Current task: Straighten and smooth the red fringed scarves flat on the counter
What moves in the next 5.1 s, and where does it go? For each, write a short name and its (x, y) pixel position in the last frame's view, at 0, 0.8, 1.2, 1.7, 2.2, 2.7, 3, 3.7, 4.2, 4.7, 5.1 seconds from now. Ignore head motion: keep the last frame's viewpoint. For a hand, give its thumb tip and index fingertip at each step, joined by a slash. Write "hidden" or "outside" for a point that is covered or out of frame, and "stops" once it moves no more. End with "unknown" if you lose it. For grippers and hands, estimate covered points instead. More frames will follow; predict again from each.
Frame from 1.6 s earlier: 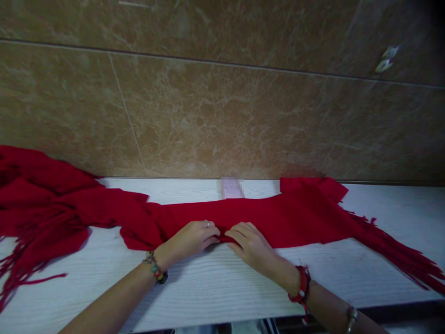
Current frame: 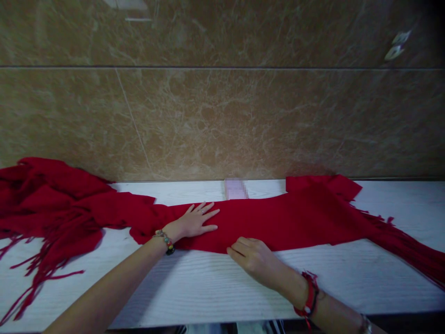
long red fringed scarf: (236, 223) (235, 222) (231, 225) (230, 224) (231, 224) (230, 222) (229, 222) (231, 223) (236, 221) (243, 214) (295, 185)
left hand: (217, 229)/(220, 212) (215, 242)/(219, 220) unknown
right hand: (233, 255)/(229, 256) (240, 251)/(226, 246) (241, 250)/(229, 233) (242, 242)/(237, 222) (248, 243)/(243, 220) (228, 257)/(222, 253) (223, 250)/(221, 250) (236, 251)/(232, 251) (243, 250)/(239, 250) (255, 243)/(249, 243) (343, 202)/(330, 199)

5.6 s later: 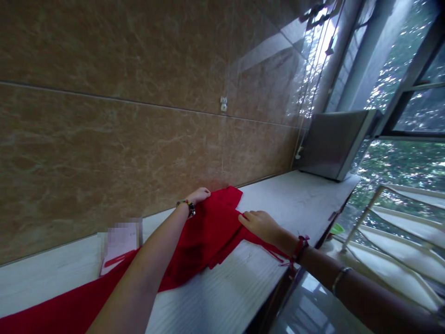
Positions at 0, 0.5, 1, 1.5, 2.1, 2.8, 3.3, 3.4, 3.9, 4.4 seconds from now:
long red fringed scarf: (209, 232) (204, 236) (205, 241) (196, 243) (181, 251) (163, 267) (107, 307) (106, 304) (102, 297) (100, 289)
left hand: (215, 192)/(214, 191) (212, 197)/(214, 194) (215, 198)/(218, 195) (197, 275)/(208, 258) (157, 293)/(182, 272) (139, 319)/(158, 286) outside outside outside (28, 323)/(44, 320)
right hand: (246, 222)/(242, 221) (245, 221)/(241, 223) (250, 223)/(241, 218) (251, 224)/(242, 219) (240, 226)/(234, 222) (206, 224)/(206, 210) outside/(50, 313) outside/(52, 315) (132, 262)/(118, 260) (103, 301)/(103, 304)

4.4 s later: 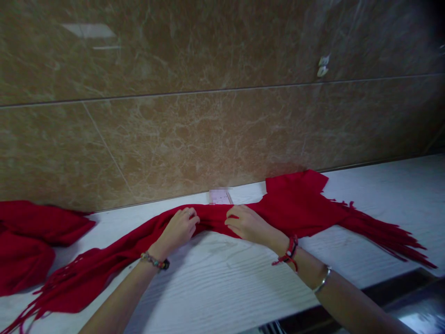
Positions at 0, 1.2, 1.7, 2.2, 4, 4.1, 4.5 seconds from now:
long red fringed scarf: (222, 219) (219, 235) (223, 234) (231, 232) (213, 241) stops
left hand: (195, 223)/(198, 225) (198, 248)/(200, 249) (207, 259)/(212, 237) (205, 256)/(209, 234) unknown
right hand: (230, 225)/(228, 227) (236, 244)/(229, 244) (251, 265)/(238, 244) (269, 270)/(255, 244) (212, 264)/(202, 248) (212, 265)/(202, 248) (213, 252)/(205, 237)

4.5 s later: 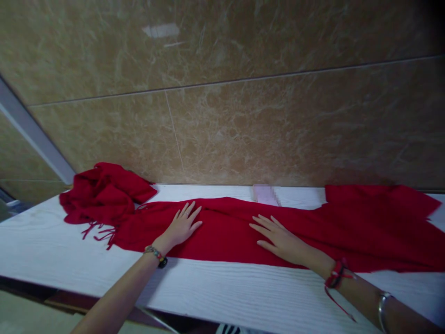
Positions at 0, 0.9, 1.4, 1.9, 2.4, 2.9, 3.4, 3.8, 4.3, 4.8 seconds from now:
long red fringed scarf: (256, 232) (257, 232) (260, 231) (261, 231) (257, 229) (260, 230) (263, 234) (269, 234) (269, 232) (264, 232)
left hand: (199, 221)/(199, 206) (201, 242)/(205, 225) (209, 244)/(211, 225) (206, 218)/(207, 203) (213, 201)/(216, 197) (192, 203)/(195, 199) unknown
right hand: (258, 243)/(249, 226) (274, 258)/(258, 239) (294, 268)/(279, 243) (299, 236)/(289, 220) (291, 219)/(285, 211) (301, 224)/(292, 224) (306, 264)/(298, 261) (297, 251)/(285, 236) (299, 244)/(288, 231) (298, 207)/(295, 205)

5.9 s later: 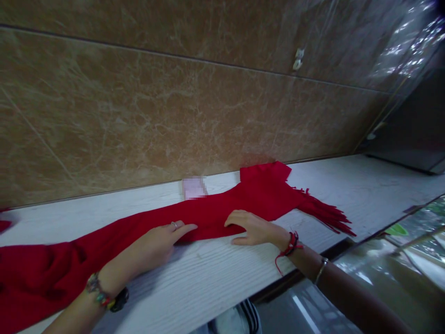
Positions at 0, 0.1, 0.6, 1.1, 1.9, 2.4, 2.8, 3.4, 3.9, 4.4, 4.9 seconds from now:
long red fringed scarf: (197, 217) (199, 216) (199, 215) (200, 220) (200, 224) (194, 227) (176, 235) (181, 233) (182, 228) (179, 224) (180, 223)
left hand: (171, 244)/(196, 229) (170, 241)/(194, 223) (182, 238)/(188, 232) (183, 243)/(188, 249) (187, 249)/(194, 232) (186, 248)/(191, 229) (137, 252)/(142, 232) (141, 254)/(152, 237) (130, 269)/(162, 243) (148, 258)/(157, 244) (158, 265)/(163, 252)
right hand: (231, 239)/(224, 228) (231, 239)/(224, 228) (231, 222)/(227, 221) (235, 227)/(231, 231) (234, 240)/(224, 230) (218, 258)/(204, 238) (193, 252)/(181, 232) (206, 247)/(194, 231) (195, 259)/(183, 246) (183, 242)/(181, 243) (184, 241)/(183, 246)

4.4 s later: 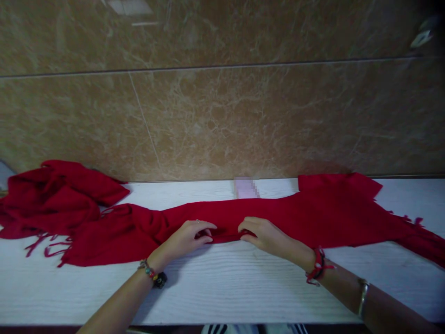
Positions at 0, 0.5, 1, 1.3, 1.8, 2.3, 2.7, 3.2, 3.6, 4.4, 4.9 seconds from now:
long red fringed scarf: (238, 217) (238, 216) (238, 216) (238, 218) (239, 222) (240, 224) (239, 223) (239, 225) (241, 224) (236, 226) (245, 222)
left hand: (212, 238)/(218, 229) (220, 247)/(222, 237) (218, 238)/(217, 239) (217, 244)/(217, 244) (219, 243)/(228, 244) (217, 222)/(222, 211) (223, 233)/(229, 218) (222, 237)/(218, 211) (220, 234)/(216, 210) (218, 235)/(214, 211) (215, 231)/(213, 209)
right hand: (241, 235)/(238, 235) (242, 234)/(240, 238) (234, 237)/(232, 241) (238, 240)/(236, 245) (241, 251)/(237, 253) (241, 254)/(233, 251) (240, 252)/(230, 250) (251, 252)/(241, 229) (263, 224)/(262, 206) (254, 232)/(248, 214) (311, 210)/(308, 196)

